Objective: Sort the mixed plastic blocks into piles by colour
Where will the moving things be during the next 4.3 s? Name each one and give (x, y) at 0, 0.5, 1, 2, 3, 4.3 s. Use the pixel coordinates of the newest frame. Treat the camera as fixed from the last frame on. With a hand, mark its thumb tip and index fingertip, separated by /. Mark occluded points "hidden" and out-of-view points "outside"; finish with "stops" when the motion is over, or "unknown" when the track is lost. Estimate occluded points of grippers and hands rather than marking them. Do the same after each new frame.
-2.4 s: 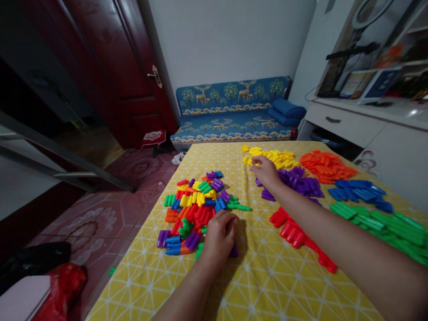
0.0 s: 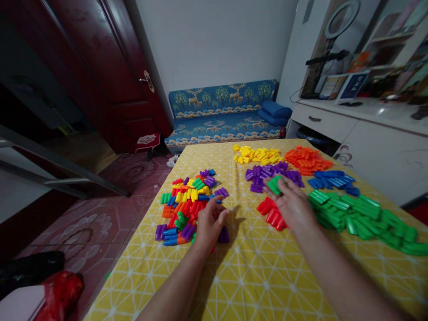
blue plastic block: (213, 200) (213, 200) (213, 200) hidden (217, 202) (225, 203)
left hand: (228, 210)/(223, 197) (226, 210)/(228, 203) (225, 211)/(229, 208) (221, 203)/(223, 198) (215, 207)/(220, 197) (224, 201)/(224, 189)
right hand: (278, 181)/(278, 178) (344, 196)/(338, 190) (326, 201)/(322, 196) (227, 208)/(225, 208) (228, 207)/(225, 210) (229, 204)/(229, 190)

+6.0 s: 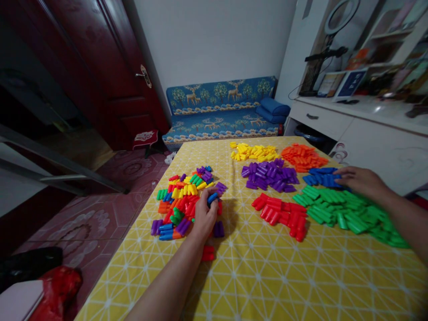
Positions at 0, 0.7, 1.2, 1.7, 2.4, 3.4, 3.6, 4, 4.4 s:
blue plastic block: (213, 198) (220, 198) (231, 202) (332, 166) (316, 173) hidden hidden hidden hidden
purple plastic block: (219, 230) (219, 230) (219, 230) (219, 230) (219, 230) (229, 214) (230, 211) (232, 205) (235, 200)
left hand: (216, 200)/(218, 191) (225, 201)/(219, 186) (228, 202)/(232, 198) (225, 199)/(230, 196) (220, 197)/(227, 194) (219, 198)/(222, 190) (221, 195)/(227, 186) (222, 191)/(227, 187) (224, 182)/(229, 185)

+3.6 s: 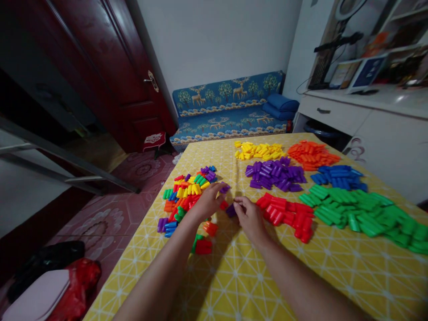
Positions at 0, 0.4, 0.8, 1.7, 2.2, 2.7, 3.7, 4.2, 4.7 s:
purple plastic block: (231, 210) (233, 205) (236, 200) hidden hidden hidden hidden hidden hidden
purple plastic block: (225, 189) (225, 189) (225, 190) (241, 175) hidden hidden hidden hidden hidden
purple plastic block: (211, 177) (211, 177) (211, 177) (211, 177) (211, 177) (216, 181) (228, 193) (230, 199) (231, 201)
purple plastic block: (205, 170) (205, 170) (205, 170) (205, 170) (205, 170) (205, 170) (224, 188) (225, 192) (222, 191)
left hand: (225, 194)/(230, 185) (226, 190)/(231, 187) (227, 182)/(232, 185) (246, 179)/(246, 176) unknown
right hand: (236, 203)/(233, 202) (237, 202)/(237, 197) (241, 197)/(242, 193) (240, 200)/(241, 191) (238, 200)/(238, 192) (237, 201)/(237, 193) (237, 200)/(239, 187) (233, 205)/(232, 194) (231, 205)/(236, 202)

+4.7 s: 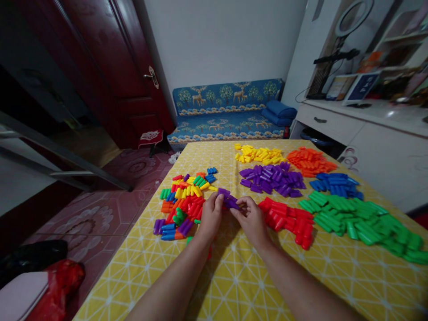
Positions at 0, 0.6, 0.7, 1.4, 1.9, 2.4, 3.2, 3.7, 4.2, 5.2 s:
purple plastic block: (231, 203) (256, 172) (257, 173) hidden hidden hidden hidden hidden hidden hidden
purple plastic block: (223, 193) (225, 193) (225, 192) (232, 199) (274, 166) hidden hidden hidden hidden hidden
blue plastic block: (212, 170) (212, 170) (212, 170) (212, 170) (212, 170) (212, 170) (217, 172) (221, 172) (235, 195) (269, 182)
blue plastic block: (211, 178) (211, 178) (211, 178) (211, 178) (211, 178) (211, 178) (215, 176) (219, 175) (218, 197) (217, 198)
left hand: (224, 194)/(229, 195) (226, 195)/(231, 196) (225, 195)/(231, 195) (230, 198)/(236, 205) (227, 197)/(235, 201) (216, 194)/(224, 202) (214, 185)/(219, 173) (218, 177)/(223, 172) (235, 198)/(229, 188) (225, 194)/(226, 187)
right hand: (232, 208)/(237, 205) (255, 174)/(255, 168) (256, 176)/(255, 171) (233, 204)/(227, 196) (270, 169)/(271, 162) (232, 204)/(228, 199) (231, 205)/(227, 203) (233, 202)/(230, 199) (234, 199)/(234, 191) (268, 186)/(275, 176)

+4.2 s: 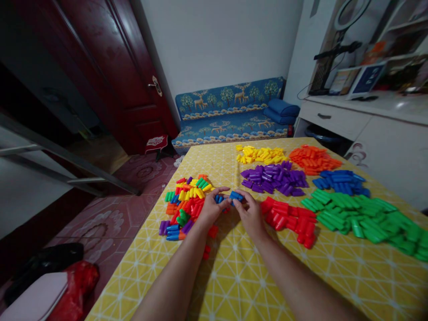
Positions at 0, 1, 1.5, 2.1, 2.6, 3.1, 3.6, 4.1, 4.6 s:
blue plastic block: (236, 196) (269, 182) (383, 185) hidden hidden hidden hidden hidden hidden
blue plastic block: (219, 198) (218, 199) (219, 198) (219, 196) (222, 200) (306, 162) (321, 176) hidden hidden
left hand: (235, 198)/(230, 189) (226, 195)/(227, 189) (226, 194)/(227, 189) (211, 184)/(221, 181) (213, 186)/(224, 182) (215, 187)/(226, 183) (195, 181)/(218, 178) (194, 183)/(209, 187) (198, 182)/(203, 198)
right hand: (235, 199)/(235, 192) (268, 186)/(274, 176) (375, 189)/(384, 189) (331, 171)/(326, 169) (229, 207)/(215, 195) (298, 166)/(301, 164) (323, 170)/(324, 172) (255, 187)/(253, 186) (232, 202)/(232, 203)

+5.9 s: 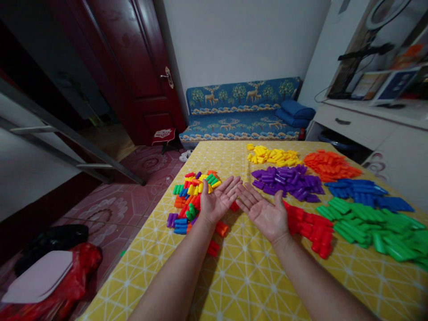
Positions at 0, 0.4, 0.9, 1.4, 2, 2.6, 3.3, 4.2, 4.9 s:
orange plastic block: (212, 173) (212, 173) (212, 173) (223, 179) (237, 186) (241, 188) stops
yellow plastic block: hidden hidden hidden hidden (235, 192) (235, 191) (235, 195) (242, 197) (251, 181)
left hand: (206, 177)/(233, 176) (219, 178)/(238, 181) (247, 197)/(244, 198) (225, 171)/(221, 170) (238, 197)/(241, 187) (228, 199)/(229, 193) (232, 200)/(236, 186) (239, 197)/(241, 191) (234, 199)/(239, 193)
right hand: (281, 189)/(245, 183) (221, 228)/(218, 198) (230, 219)/(230, 191) (241, 208)/(239, 193) (244, 203)/(245, 190) (240, 211)/(232, 195) (241, 206)/(238, 193) (241, 201)/(241, 194) (249, 180)/(251, 182)

